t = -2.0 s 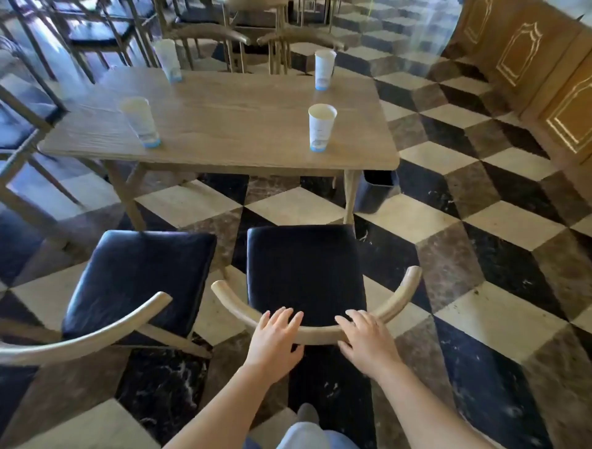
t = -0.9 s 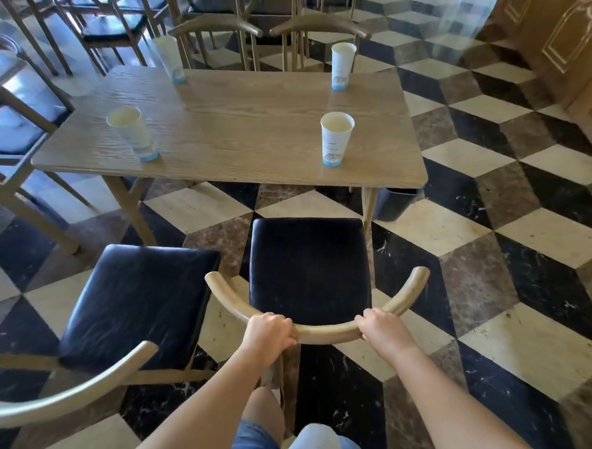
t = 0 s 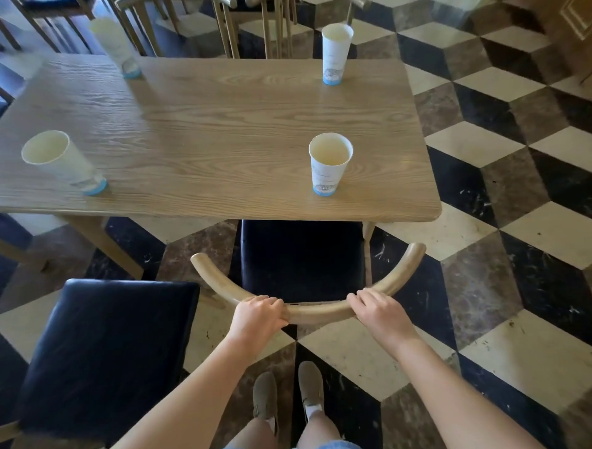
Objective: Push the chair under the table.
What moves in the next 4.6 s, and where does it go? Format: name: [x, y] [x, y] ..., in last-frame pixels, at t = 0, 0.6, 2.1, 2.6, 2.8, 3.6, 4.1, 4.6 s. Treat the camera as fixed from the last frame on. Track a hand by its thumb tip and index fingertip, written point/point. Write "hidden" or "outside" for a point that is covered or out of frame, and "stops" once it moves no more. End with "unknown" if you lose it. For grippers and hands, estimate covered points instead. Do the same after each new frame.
wooden chair with black seat: [303, 259] [308, 259] [288, 261] stops
wooden chair with black seat: [106, 361] [106, 361] [106, 361] [104, 363] [108, 364] [122, 345] [144, 297] [151, 270]
left hand: [285, 331]/[278, 314] [286, 328]/[282, 306] outside outside outside outside outside outside
right hand: [367, 324]/[357, 302] [360, 315]/[355, 297] outside outside outside outside [8, 433]/[2, 416] [30, 370]/[27, 353]

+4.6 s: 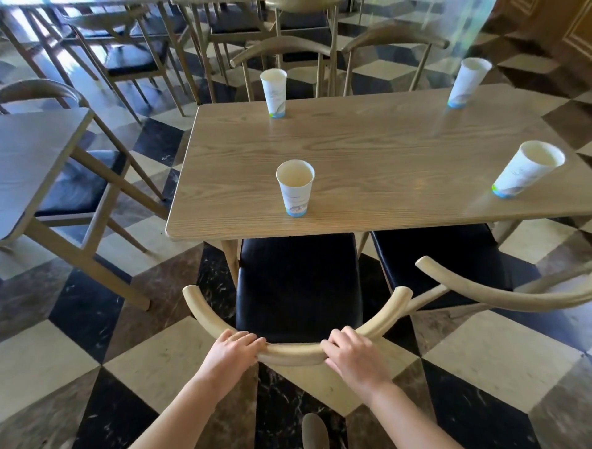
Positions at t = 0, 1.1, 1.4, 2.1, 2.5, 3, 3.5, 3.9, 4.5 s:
wooden chair with black seat: [300, 292] [304, 271] [305, 163] stops
left hand: [252, 377]/[262, 352] [280, 313]/[281, 286] [231, 302]/[225, 306] [46, 272]/[43, 254] [63, 205]/[61, 191] [76, 134]/[73, 124] [100, 74]/[102, 67] [144, 39]/[145, 35] outside
right hand: [329, 378]/[330, 360] [331, 307]/[333, 294] [266, 297]/[272, 282] [87, 264]/[96, 250] [96, 203]/[103, 193] [98, 128]/[105, 123] [116, 75]/[125, 73] [158, 39]/[166, 37] [202, 5]/[208, 4]

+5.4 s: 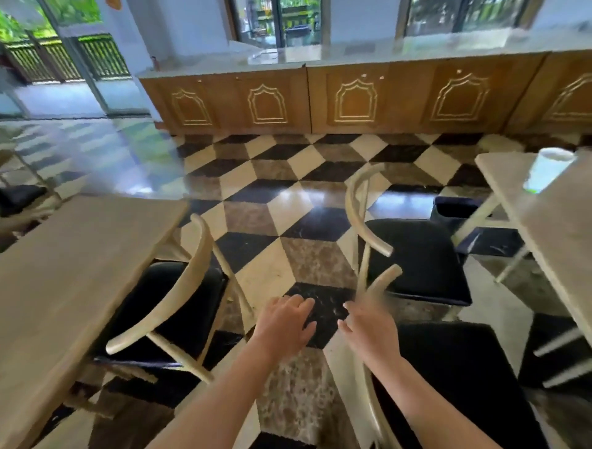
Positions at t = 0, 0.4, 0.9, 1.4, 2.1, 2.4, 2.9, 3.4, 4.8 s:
wooden chair with black seat: [453, 389] [453, 389] [453, 389] [429, 384] [484, 398] [518, 408] [531, 414] [532, 406] [532, 406]
wooden chair with black seat: [412, 257] [412, 257] [412, 257] [412, 257] [412, 257] [412, 257] [412, 257] [412, 257] [399, 230]
left hand: [317, 313]/[313, 292] [374, 296]/[378, 284] [367, 328]/[386, 324] [360, 335]/[369, 338] [405, 340]/[419, 341] [449, 347]/[466, 348] [492, 353]/[509, 355] [501, 342]/[524, 341] [347, 186]/[359, 181]
right hand: [341, 326]/[348, 313] [387, 328]/[399, 323] [367, 362]/[379, 369] [342, 395]/[355, 386] [412, 419]/[429, 404] [471, 434]/[485, 416] [513, 435]/[529, 426] [517, 377]/[532, 384] [347, 204]/[358, 202]

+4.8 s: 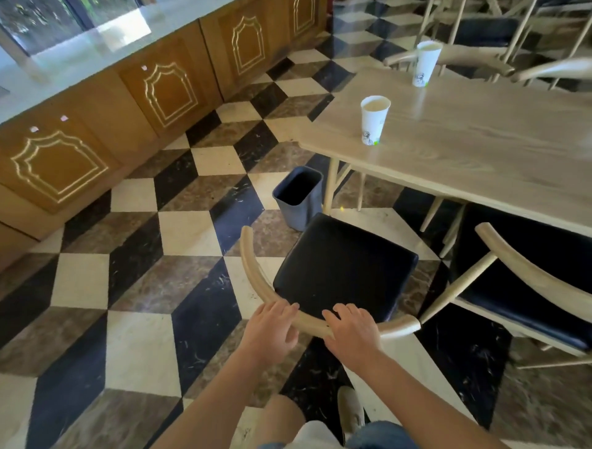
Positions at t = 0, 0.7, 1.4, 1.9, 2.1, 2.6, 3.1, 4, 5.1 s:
wooden chair with black seat: [342, 273] [338, 278] [352, 261] [368, 236] [369, 233] [371, 229] [376, 223] stops
left hand: [300, 323]/[299, 296] [275, 298]/[287, 286] [294, 268]/[305, 259] [318, 233]/[329, 223] [323, 225]/[335, 213] [331, 213]/[343, 201] [366, 197]/[372, 186] outside outside
right hand: [326, 339]/[328, 318] [319, 326]/[324, 314] [345, 291]/[350, 284] [380, 263]/[382, 246] [389, 251]/[390, 234] [397, 236]/[396, 220] [396, 214]/[402, 206] outside outside

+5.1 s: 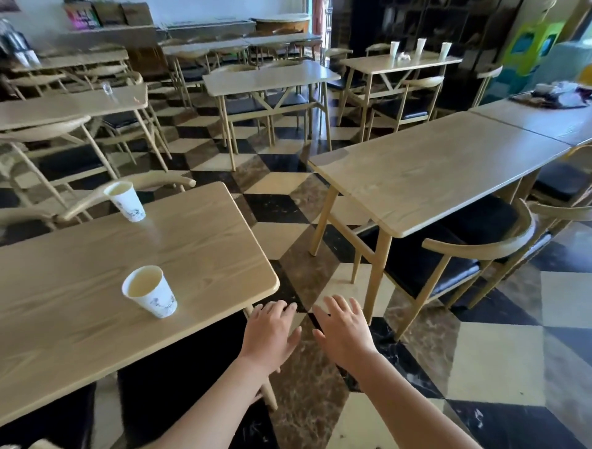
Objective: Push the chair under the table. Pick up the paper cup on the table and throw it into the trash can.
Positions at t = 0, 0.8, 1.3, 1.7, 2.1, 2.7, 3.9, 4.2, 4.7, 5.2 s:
white paper cup: [127, 201] [127, 201] [127, 201] [127, 201] [127, 201] [124, 198] [168, 135] [168, 127] [121, 120] [58, 133]
white paper cup: [151, 291] [151, 291] [151, 291] [151, 291] [151, 291] [151, 290] [160, 135] [161, 126] [109, 124] [50, 139]
left hand: [301, 321]/[291, 308] [310, 235]/[296, 229] [256, 217]/[245, 211] [220, 206]/[209, 208] [206, 227]/[192, 230] [181, 271]/[162, 268] [172, 133]/[168, 128] [171, 125]/[166, 119] [118, 124]/[112, 119] [55, 139]/[50, 133]
right hand: [316, 328]/[317, 306] [319, 227]/[308, 215] [263, 187]/[252, 182] [229, 184]/[217, 180] [191, 185]/[185, 181] [136, 190]/[126, 190] [174, 125]/[174, 124] [172, 117]/[171, 116] [120, 110]/[121, 109] [55, 123]/[53, 122]

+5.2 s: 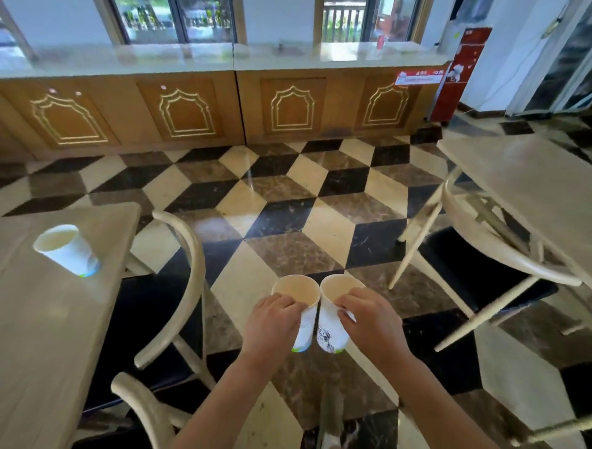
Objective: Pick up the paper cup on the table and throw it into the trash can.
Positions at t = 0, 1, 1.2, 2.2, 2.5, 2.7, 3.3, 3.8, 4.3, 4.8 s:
white paper cup: [338, 311] [235, 173] [219, 167] [135, 175] [100, 182] [90, 196] [88, 250] [99, 266] stops
white paper cup: [298, 310] [212, 181] [198, 177] [126, 192] [96, 205] [88, 219] [100, 269] [116, 273] stops
left hand: [288, 325]/[297, 313] [204, 150]/[208, 156] [190, 143]/[195, 149] [122, 151]/[119, 147] [79, 161]/[79, 159] [64, 174]/[65, 174] [68, 232]/[68, 234] [72, 236]/[70, 239] [33, 182]/[30, 188] [35, 183]/[25, 186]
right hand: [341, 309]/[339, 306] [231, 146]/[227, 143] [213, 137]/[210, 135] [126, 137]/[128, 138] [87, 144]/[88, 145] [72, 157]/[73, 158] [65, 220]/[67, 219] [66, 230]/[65, 233] [28, 183]/[19, 188] [13, 180]/outside

